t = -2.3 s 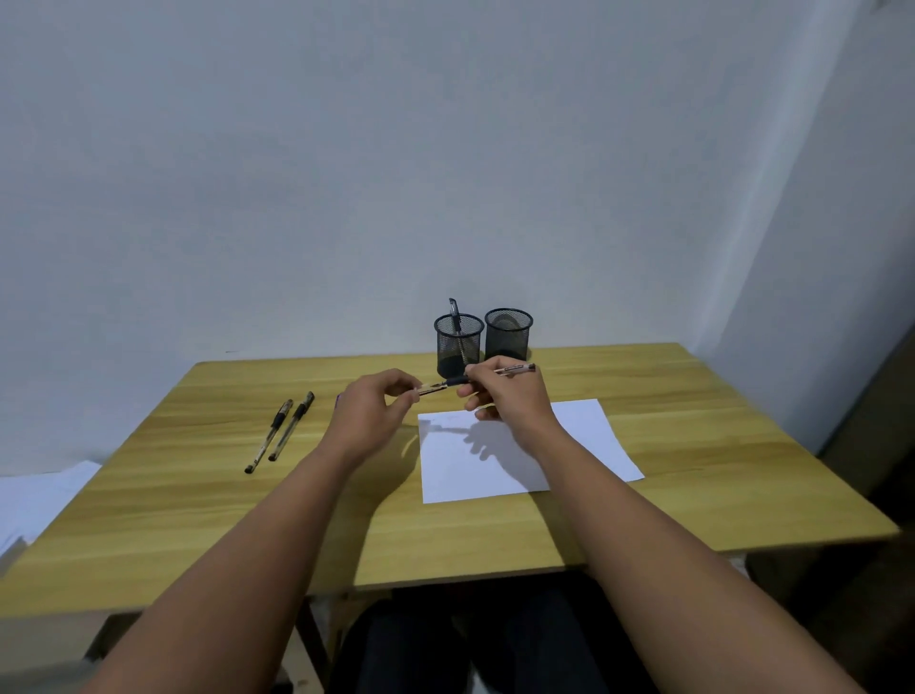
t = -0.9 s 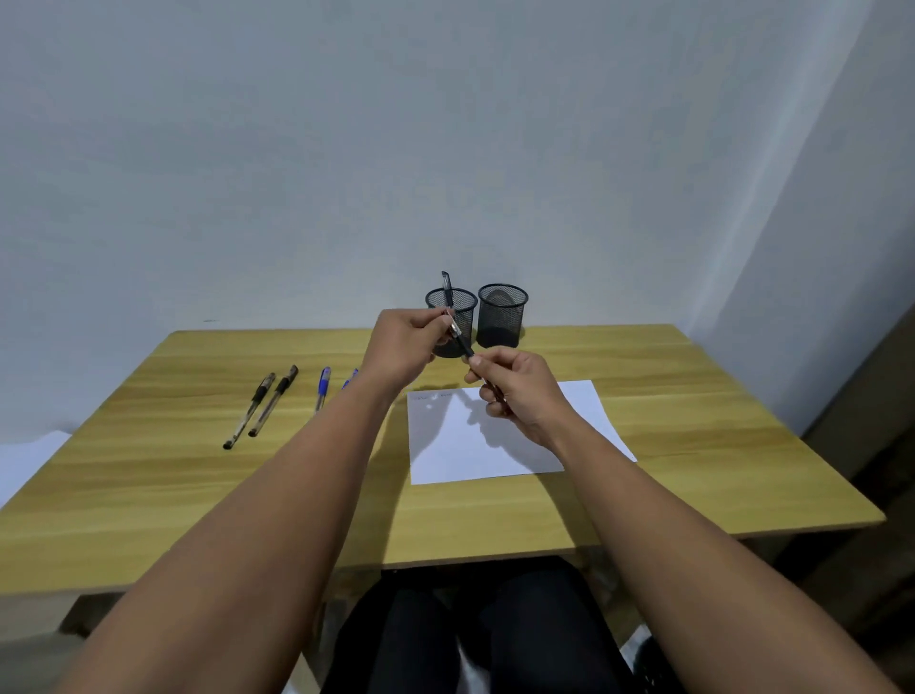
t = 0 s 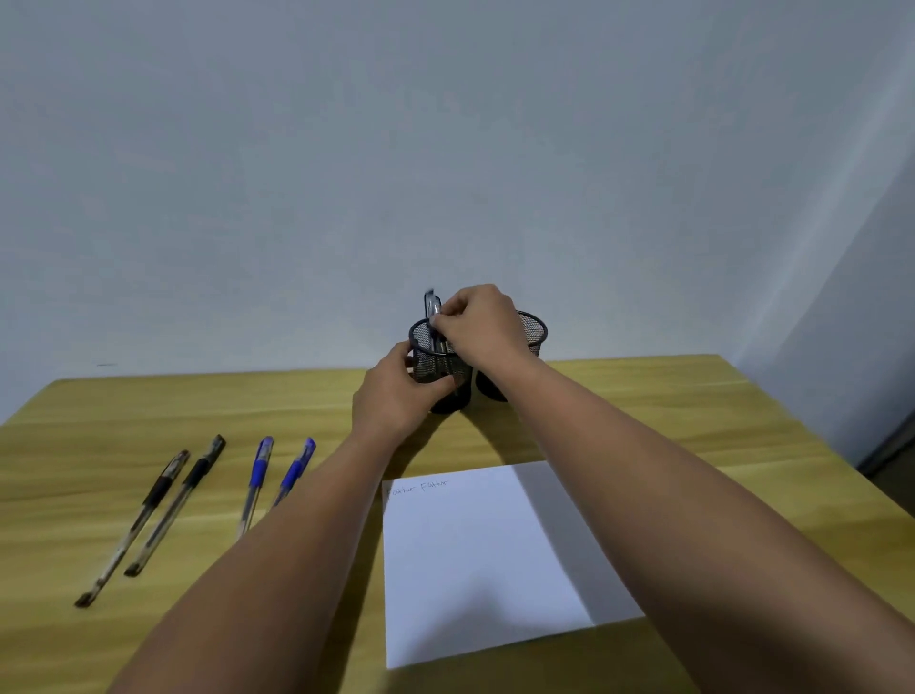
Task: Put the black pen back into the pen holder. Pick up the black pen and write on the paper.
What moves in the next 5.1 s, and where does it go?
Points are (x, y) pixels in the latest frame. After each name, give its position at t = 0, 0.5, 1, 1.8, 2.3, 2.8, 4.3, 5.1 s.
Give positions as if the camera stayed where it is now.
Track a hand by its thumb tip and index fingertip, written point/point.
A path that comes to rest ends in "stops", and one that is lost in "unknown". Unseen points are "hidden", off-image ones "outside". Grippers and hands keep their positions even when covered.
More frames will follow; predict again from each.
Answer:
black pen: (177, 505) (177, 505) (177, 505) (188, 457) (381, 396) (617, 364) (509, 440) (501, 448)
black pen cap: hidden hidden hidden hidden hidden (403, 482) (348, 467) (348, 467)
left hand: (462, 375)/(431, 352) (353, 381)/(331, 351) (151, 491)/(175, 461) (192, 462)/(200, 408) (321, 427)/(333, 421) (402, 484)/(401, 517) (398, 528)/(396, 486) (405, 537)/(393, 482)
right hand: (435, 318)/(438, 320) (425, 328)/(414, 323) (239, 479)/(229, 489) (185, 467)/(233, 472) (401, 368)/(417, 380) (589, 354)/(583, 365) (467, 428)/(469, 452) (457, 450)/(474, 482)

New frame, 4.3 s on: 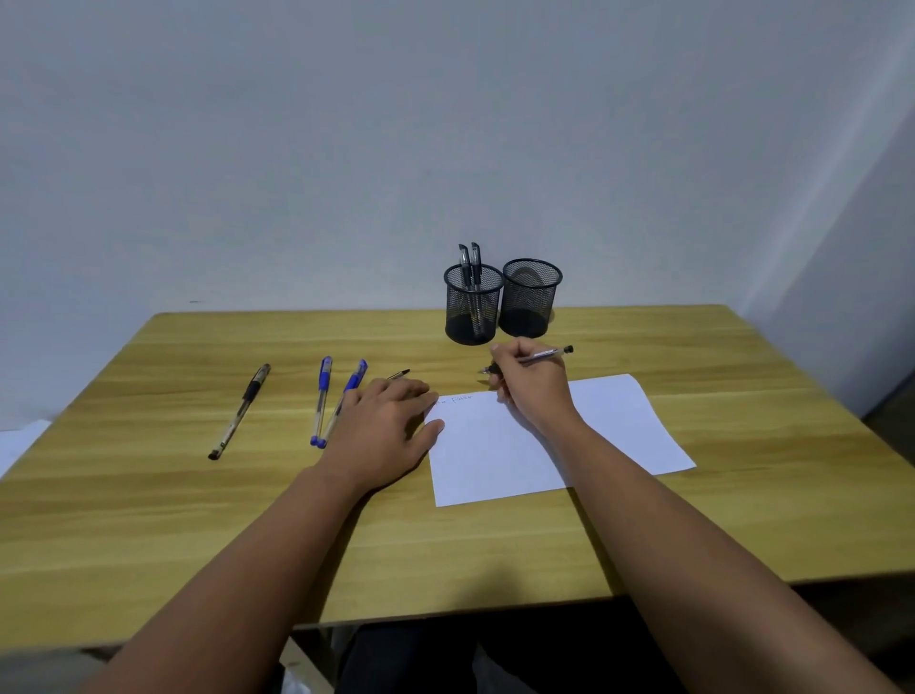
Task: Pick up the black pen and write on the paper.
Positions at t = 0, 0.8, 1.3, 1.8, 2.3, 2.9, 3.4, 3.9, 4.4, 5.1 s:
black pen: (528, 359) (520, 366) (517, 365) (526, 363) (519, 366) (522, 363) (524, 362) (533, 359) (532, 321) (520, 350)
black pen cap: (397, 375) (397, 375) (397, 375) (397, 375) (397, 375) (397, 375) (397, 375) (397, 375) (397, 374) (417, 362)
left hand: (438, 420)/(435, 395) (444, 426)/(432, 391) (443, 424)/(431, 389) (443, 425)/(432, 391) (443, 424)/(431, 390) (444, 426)/(432, 393) (443, 426)/(432, 393) (444, 426)/(432, 394) (411, 381)/(399, 360) (398, 363)/(405, 362)
right hand: (493, 351)/(494, 369) (484, 368)/(498, 393) (485, 376)/(498, 394) (492, 365)/(504, 389) (488, 373)/(500, 394) (495, 369)/(506, 391) (500, 372)/(510, 392) (508, 368)/(523, 384) (477, 310)/(503, 341) (501, 331)/(499, 350)

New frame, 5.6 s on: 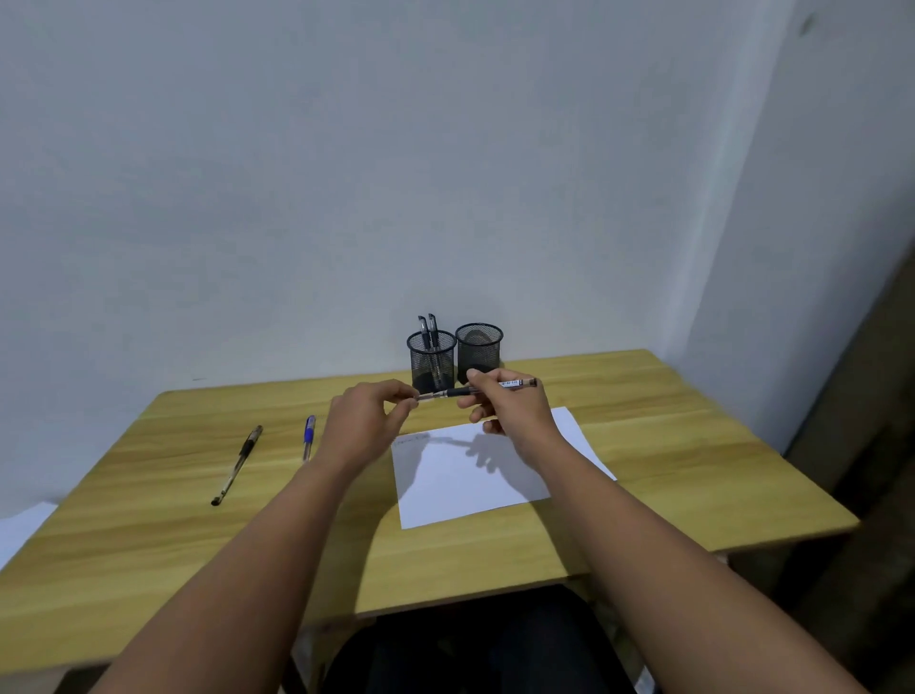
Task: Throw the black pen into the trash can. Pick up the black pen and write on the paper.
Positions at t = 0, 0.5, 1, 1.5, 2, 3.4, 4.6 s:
black pen: (480, 389) (486, 394) (528, 410) (741, 408) (910, 642) hidden hidden
black pen: (237, 465) (237, 465) (237, 465) (237, 465) (237, 465) (237, 465) (247, 439)
black pen cap: (427, 396) (440, 393) (494, 384) hidden hidden hidden hidden
left hand: (414, 400)/(418, 399) (427, 394)/(430, 392) (480, 379)/(486, 374) (668, 432)/(647, 386) (758, 499)/(723, 472) (396, 416)/(396, 401) (241, 449)/(247, 435)
right hand: (469, 372)/(471, 388) (491, 389)/(485, 392) (525, 414)/(522, 416) (731, 410)/(731, 411) (902, 647)/(901, 648) (466, 407)/(472, 423) (251, 439)/(283, 444)

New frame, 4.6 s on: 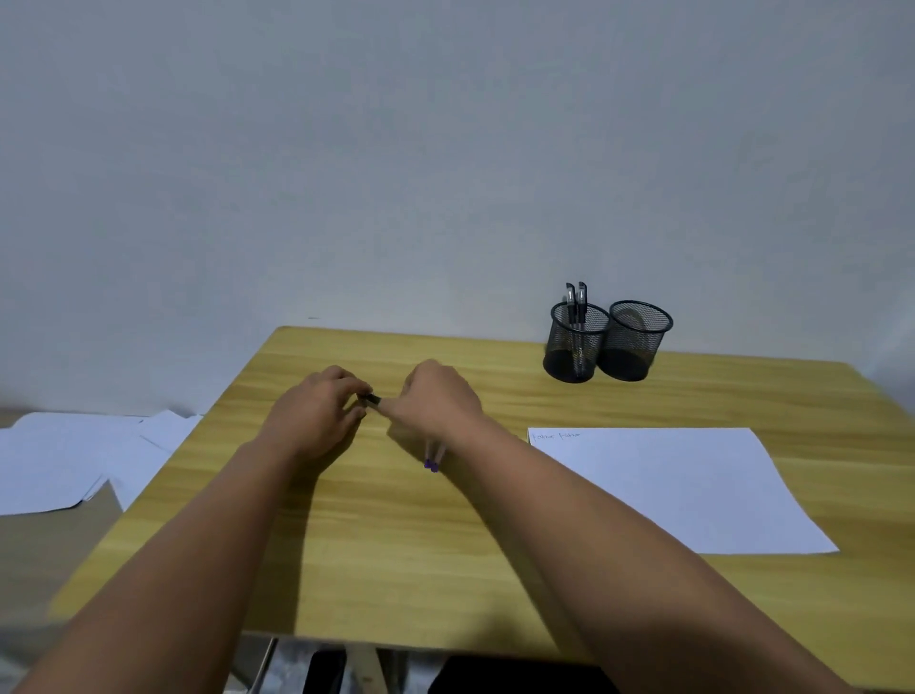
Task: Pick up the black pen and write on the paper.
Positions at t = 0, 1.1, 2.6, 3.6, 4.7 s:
black pen: (372, 401) (628, 388) (657, 391) (642, 410) (657, 417)
black pen cap: hidden (588, 411) (511, 418) (471, 414) (471, 414)
left hand: (363, 409)/(369, 394) (576, 416)/(576, 441) (555, 467)/(547, 444) (563, 477)/(545, 433) (560, 477)/(542, 432)
right hand: (379, 404)/(411, 415) (618, 372)/(614, 385) (638, 370)/(618, 366) (591, 396)/(601, 422) (611, 407)/(628, 437)

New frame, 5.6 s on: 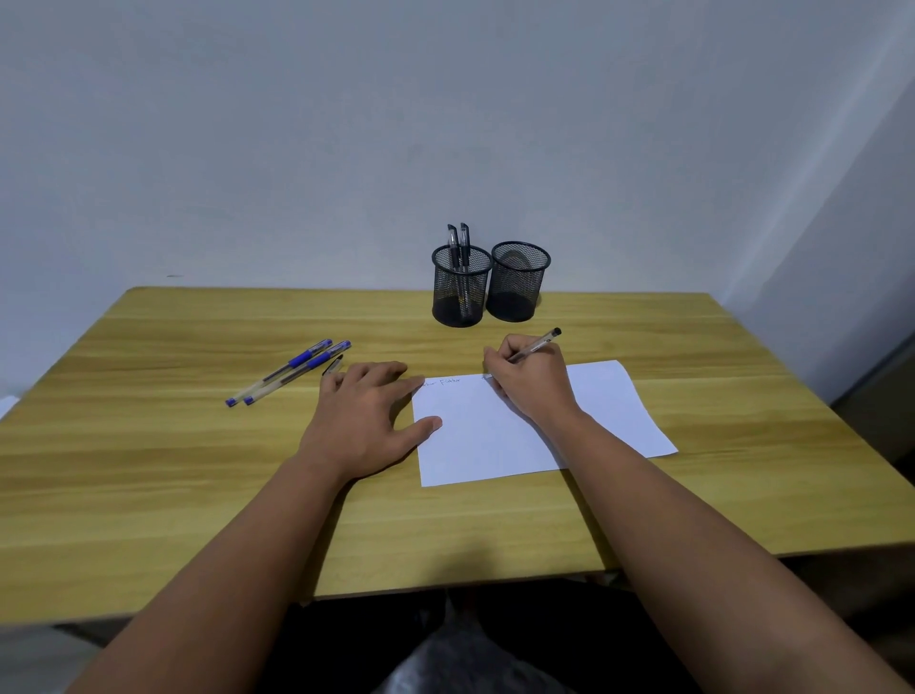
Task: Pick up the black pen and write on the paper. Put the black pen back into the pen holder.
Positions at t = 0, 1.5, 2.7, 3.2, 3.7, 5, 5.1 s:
black pen: (523, 352) (529, 348) (562, 328) (549, 341) (533, 343) (506, 344) (511, 342)
black pen cap: (333, 363) (333, 363) hidden hidden (357, 366) (468, 314) (473, 312)
left hand: (435, 418)/(422, 378) (434, 418)/(421, 377) (375, 382)/(367, 354) (351, 387)/(346, 384) (341, 368)/(337, 374) (458, 296)/(460, 298) (463, 291)/(466, 296)
right hand: (489, 353)/(507, 376) (510, 353)/(523, 370) (515, 312)/(533, 342) (513, 313)/(503, 339) (497, 325)/(504, 345) (504, 350)/(501, 347) (506, 346)/(503, 344)

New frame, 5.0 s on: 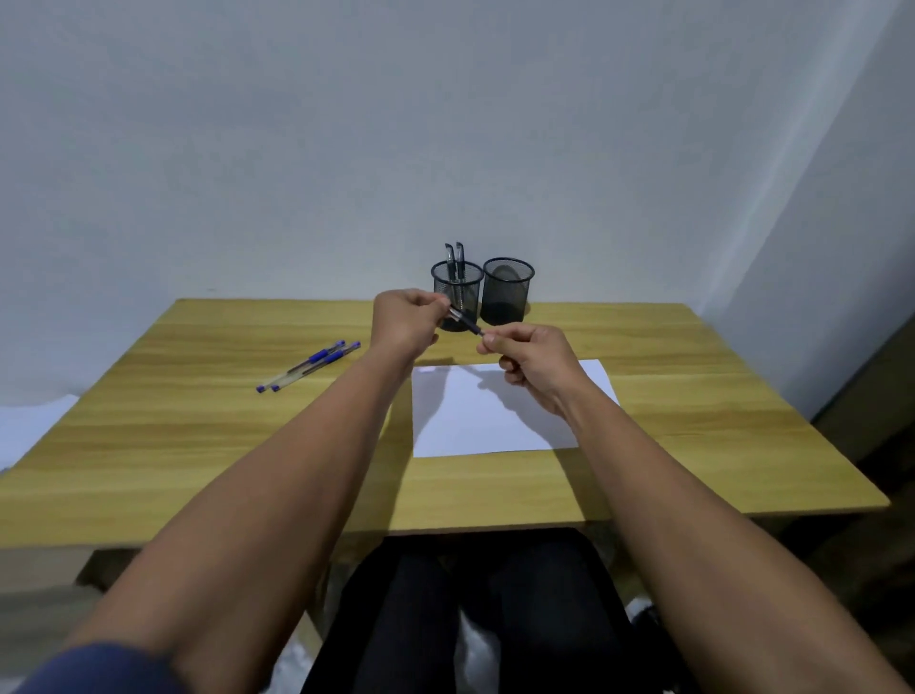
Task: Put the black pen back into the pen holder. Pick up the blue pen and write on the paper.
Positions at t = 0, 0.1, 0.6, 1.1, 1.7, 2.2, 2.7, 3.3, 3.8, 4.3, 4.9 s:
black pen: (483, 335) (487, 334) (483, 217) (462, 273) (451, 277) stops
blue pen: (316, 366) (316, 366) (316, 366) (316, 366) (324, 359) (351, 368) (418, 290) (474, 286) (548, 276) (568, 347) (550, 332)
blue pen cap: hidden hidden hidden hidden hidden hidden hidden (443, 308) (439, 342) (405, 352) (371, 362)
left hand: (446, 298)/(448, 300) (450, 294)/(453, 299) (470, 297)/(421, 270) (461, 297)/(432, 278) (313, 349)/(315, 345) (299, 353)/(312, 352) (347, 315)/(352, 304) (451, 309)/(453, 334) (440, 340)/(434, 361) (420, 373)/(419, 361) (443, 399)/(440, 377)
right hand: (485, 343)/(482, 341) (487, 340)/(484, 338) (477, 226)/(484, 223) (456, 263)/(461, 260) (357, 340)/(349, 337) (361, 360)/(352, 359) (422, 319)/(416, 315) (465, 281)/(456, 296) (532, 277)/(530, 277) (553, 335)/(543, 339) (540, 310)/(526, 329)

